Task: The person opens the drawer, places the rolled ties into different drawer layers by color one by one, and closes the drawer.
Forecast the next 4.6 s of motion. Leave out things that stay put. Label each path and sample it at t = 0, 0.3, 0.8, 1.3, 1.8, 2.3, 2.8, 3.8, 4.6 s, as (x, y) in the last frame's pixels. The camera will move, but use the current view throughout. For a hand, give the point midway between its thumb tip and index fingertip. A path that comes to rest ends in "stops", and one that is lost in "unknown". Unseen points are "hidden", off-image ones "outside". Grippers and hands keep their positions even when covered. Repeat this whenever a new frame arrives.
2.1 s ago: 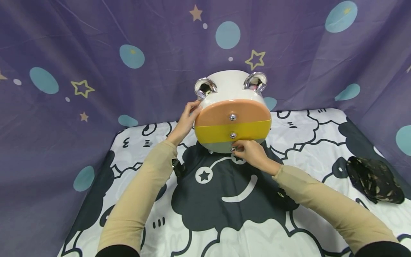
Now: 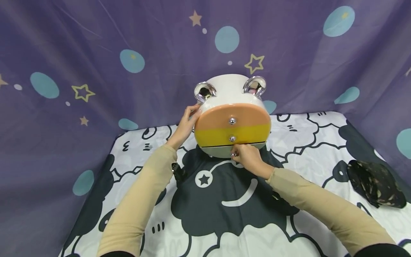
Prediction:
pale green drawer: (227, 151) (229, 153) (231, 154) (233, 155) (235, 157) (235, 159) (236, 160) (237, 163) (237, 165)
right hand: (228, 155) (228, 158) (228, 163) (229, 168) (230, 170) (230, 175) (232, 178) (234, 183) (233, 187)

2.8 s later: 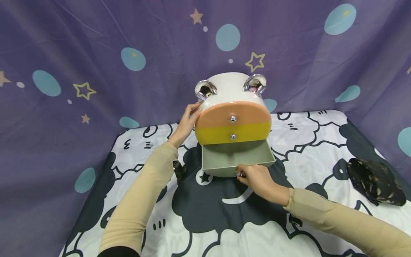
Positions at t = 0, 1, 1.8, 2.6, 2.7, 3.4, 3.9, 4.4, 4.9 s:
right hand: (232, 176) (234, 181) (234, 185) (234, 185) (234, 185) (244, 187) (257, 184) (278, 177) (304, 171)

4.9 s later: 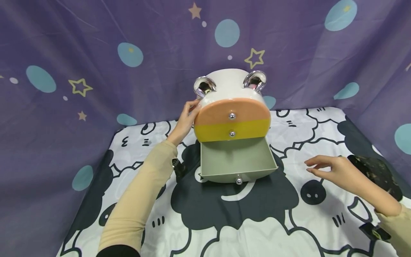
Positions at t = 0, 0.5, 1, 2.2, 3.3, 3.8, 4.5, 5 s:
right hand: (303, 168) (329, 164) (352, 163) (371, 166) unknown

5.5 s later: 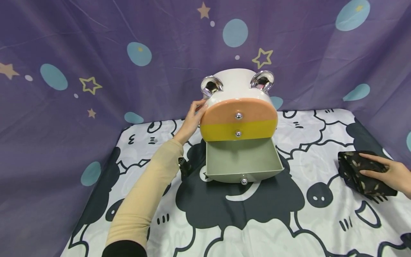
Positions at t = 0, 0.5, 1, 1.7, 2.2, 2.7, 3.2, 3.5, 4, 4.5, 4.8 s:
dark patterned rolled tie: (364, 174) (351, 168) (336, 163) (321, 155) (307, 151) (295, 148) (283, 147) (273, 147) (263, 148) (259, 149) (257, 150)

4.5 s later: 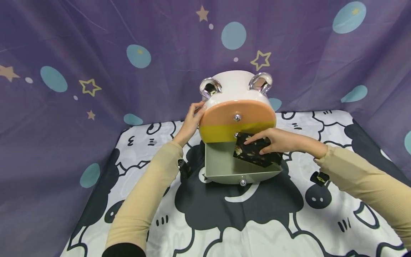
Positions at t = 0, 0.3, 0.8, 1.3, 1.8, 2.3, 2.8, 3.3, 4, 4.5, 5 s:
dark patterned rolled tie: (258, 150) (255, 151) (249, 155) (246, 159) (245, 161) stops
right hand: (248, 149) (246, 151) (240, 154) (235, 159) (234, 160) (232, 162) (233, 163) (235, 162) (232, 158) (233, 160) (237, 167)

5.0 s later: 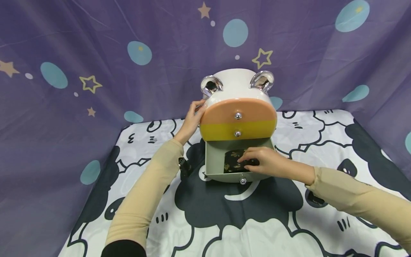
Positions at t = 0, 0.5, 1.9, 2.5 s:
pale green drawer: (241, 161) (241, 161) (242, 158) (238, 148)
right hand: (237, 165) (240, 175) (238, 174) (234, 157)

